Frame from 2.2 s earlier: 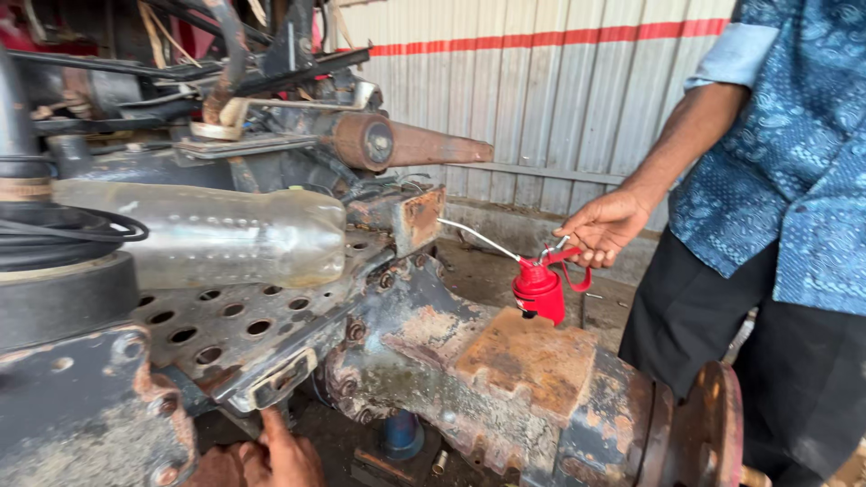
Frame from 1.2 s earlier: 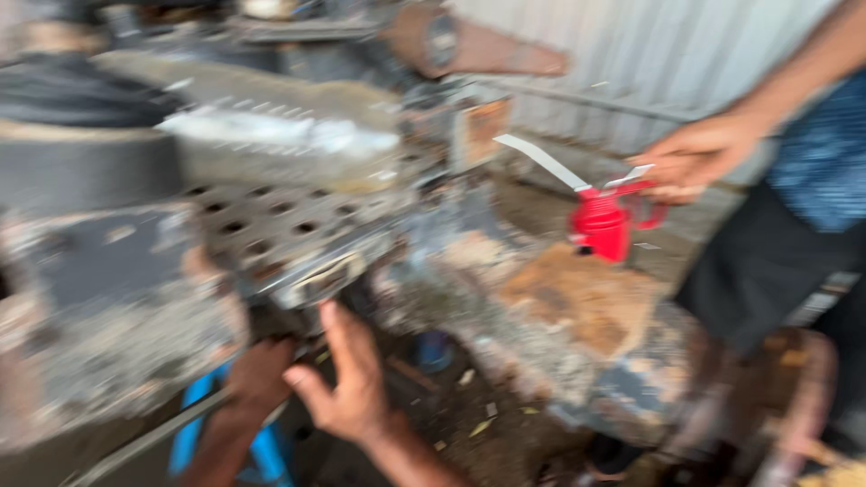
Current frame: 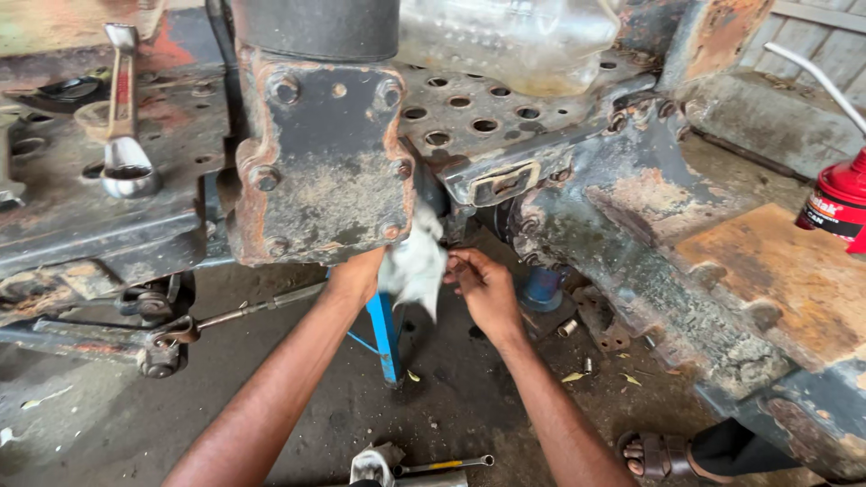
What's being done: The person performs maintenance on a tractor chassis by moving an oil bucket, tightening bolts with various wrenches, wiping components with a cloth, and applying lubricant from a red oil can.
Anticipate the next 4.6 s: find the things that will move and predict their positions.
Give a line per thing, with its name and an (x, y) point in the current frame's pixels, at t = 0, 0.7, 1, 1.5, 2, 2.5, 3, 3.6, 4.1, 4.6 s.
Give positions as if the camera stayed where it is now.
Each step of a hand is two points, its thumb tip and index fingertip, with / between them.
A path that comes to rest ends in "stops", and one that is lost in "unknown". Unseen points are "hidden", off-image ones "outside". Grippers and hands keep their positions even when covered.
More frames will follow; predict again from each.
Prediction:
white cleaning rag: (415, 265) (451, 203) (436, 227) (439, 230) (441, 232) (443, 228) (444, 224) (448, 237) (416, 196) (431, 203)
left hand: (390, 216)/(382, 197) (448, 220)/(442, 189) (426, 224)/(426, 210) (475, 189)/(471, 170) (452, 181)/(450, 170) (434, 192)/(434, 178) (438, 174)/(431, 159) (460, 183)/(459, 169) (504, 186)/(510, 171) (524, 169)/(530, 147)
right hand: (462, 268)/(446, 260) (461, 271)/(446, 268) (457, 270)/(446, 271) (451, 274)/(442, 272) (450, 277)/(439, 277) (453, 288)/(443, 288) (429, 303)/(421, 303) (431, 301)/(422, 301) (428, 310)/(418, 307) (416, 329)/(410, 320)

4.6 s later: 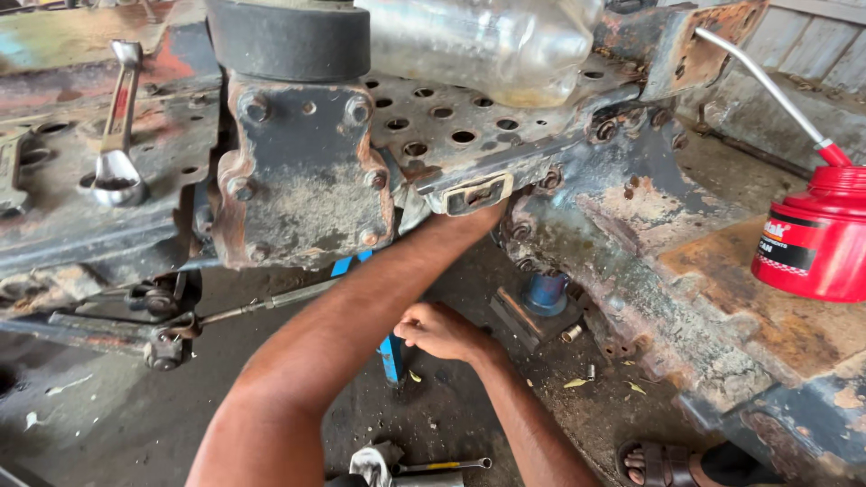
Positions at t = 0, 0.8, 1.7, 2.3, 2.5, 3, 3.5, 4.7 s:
white cleaning rag: (413, 210) (430, 241) hidden hidden hidden (397, 335) (383, 360) (476, 275)
left hand: (504, 177)/(509, 156) (417, 263)/(430, 236) (446, 238)/(447, 211) (450, 249)/(446, 231) (429, 239)/(428, 236) (410, 293)/(417, 301) (405, 319)/(422, 298) (425, 216)/(426, 197)
right hand: (398, 333)/(393, 325) (424, 343)/(421, 344) (447, 273)/(435, 273) (451, 274)/(440, 278) (450, 275)/(441, 274) (427, 307)/(417, 276) (425, 318)/(427, 283) (471, 195)/(464, 177)

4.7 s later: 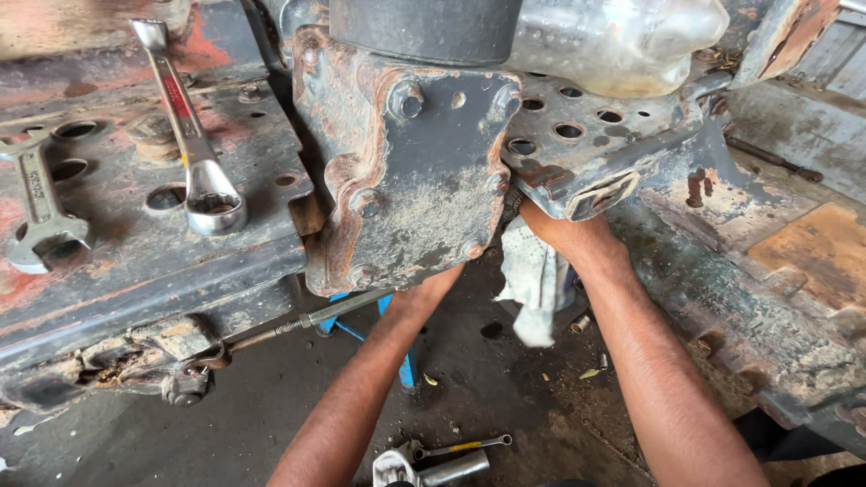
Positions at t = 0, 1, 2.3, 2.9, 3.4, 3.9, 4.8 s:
white cleaning rag: (534, 277) (485, 288) (492, 305) (492, 304) (527, 375) (486, 368) (475, 291)
left hand: (480, 217)/(480, 197) (475, 229)/(477, 212) (474, 230)/(470, 217) (471, 234)/(467, 218) (457, 268)/(460, 256) (484, 344)/(486, 328) (478, 244)/(490, 238)
right hand: (525, 192)/(517, 174) (521, 221)/(517, 209) (514, 244)/(511, 218) (512, 240)/(512, 217) (503, 318)/(499, 311) (492, 331)/(484, 329) (451, 353)/(443, 350)

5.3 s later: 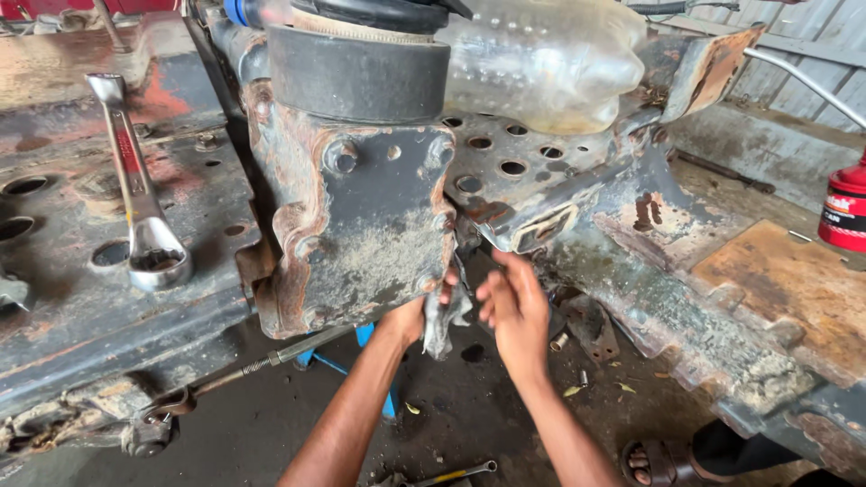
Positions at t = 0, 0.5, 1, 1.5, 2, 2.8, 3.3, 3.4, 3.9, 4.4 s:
white cleaning rag: (444, 311) (448, 300) (445, 306) (448, 316) (446, 312) (454, 310) (456, 305) (453, 308) (449, 293) (444, 307)
left hand: (435, 263)/(443, 266) (423, 256)/(430, 247) (452, 273)/(457, 258) (459, 264)/(460, 251) (442, 262)/(439, 252) (449, 249)/(460, 257) (447, 252)/(456, 260) (434, 256)/(453, 267) (427, 271)/(425, 261) (449, 269)/(441, 249)
right hand: (493, 281)/(487, 273) (481, 317)/(471, 304) (440, 348)/(430, 346) (419, 372)/(410, 370) (419, 380)/(409, 376) (430, 378)/(420, 371) (415, 392)/(407, 395) (418, 388)/(411, 391) (411, 390)/(400, 382) (418, 393)/(408, 383)

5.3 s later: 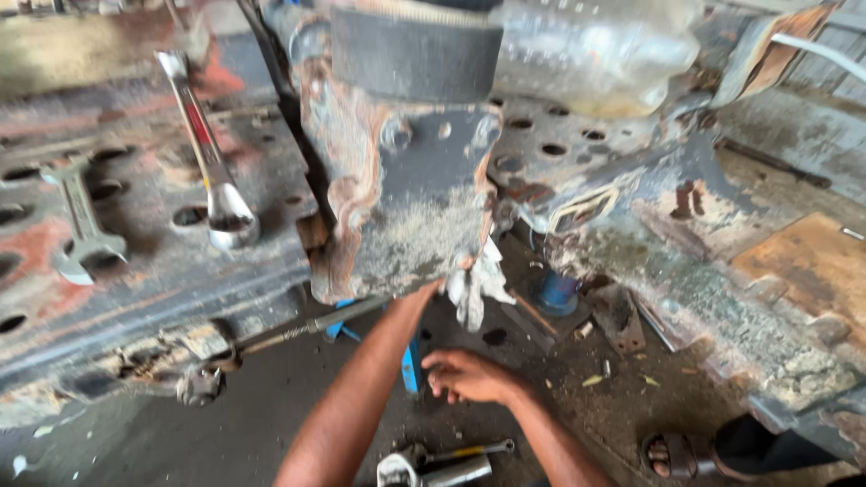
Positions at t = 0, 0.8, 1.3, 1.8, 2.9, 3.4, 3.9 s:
white cleaning rag: (476, 284) (484, 271) (481, 260) (475, 281) (480, 265) (452, 316) (487, 334)
left hand: (460, 235)/(457, 218) (466, 260)/(463, 256) (461, 242)/(448, 221) (491, 201)/(482, 190) (473, 216)/(468, 202) (432, 271)/(441, 264) (417, 254)/(418, 247)
right hand: (434, 381)/(424, 367) (421, 392)/(417, 390) (434, 387)/(424, 375) (435, 384)/(426, 373) (436, 381)/(427, 368) (481, 323)/(470, 304) (507, 214)/(503, 204)

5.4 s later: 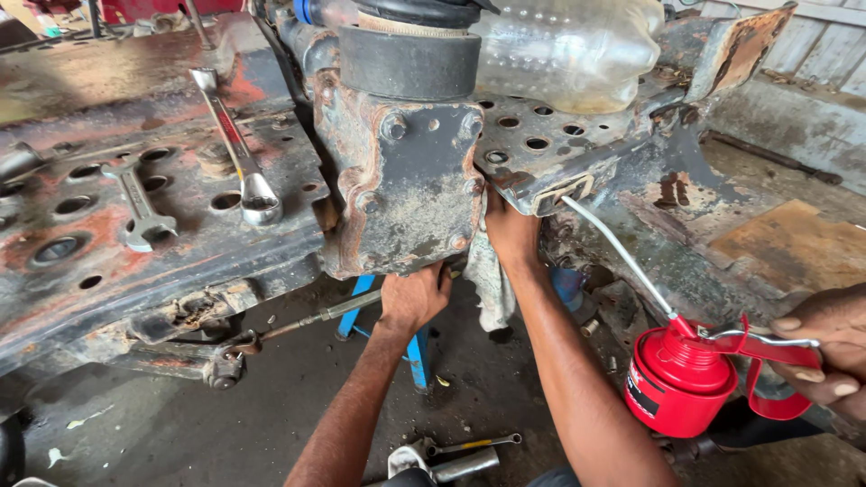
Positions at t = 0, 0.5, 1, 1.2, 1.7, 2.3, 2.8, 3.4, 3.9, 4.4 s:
white cleaning rag: (490, 280) (485, 282) (491, 263) (501, 262) (469, 371) (479, 388) (458, 404) (535, 461) (527, 429) (521, 399)
left hand: (447, 271)/(439, 259) (447, 273)/(440, 262) (448, 275)/(439, 263) (448, 273)/(438, 262) (447, 277)/(446, 260) (461, 347)/(474, 313) (438, 361)/(434, 350) (508, 435)/(507, 424) (524, 396)/(521, 389) (530, 413)/(532, 390)
right hand: (491, 184)/(493, 172) (490, 190)/(497, 175) (492, 219)/(516, 196) (516, 226)/(523, 206) (482, 332)/(484, 319) (488, 358)/(482, 358) (480, 354)/(472, 356) (487, 371)/(496, 361) (471, 391)/(475, 382) (475, 395)/(474, 386)

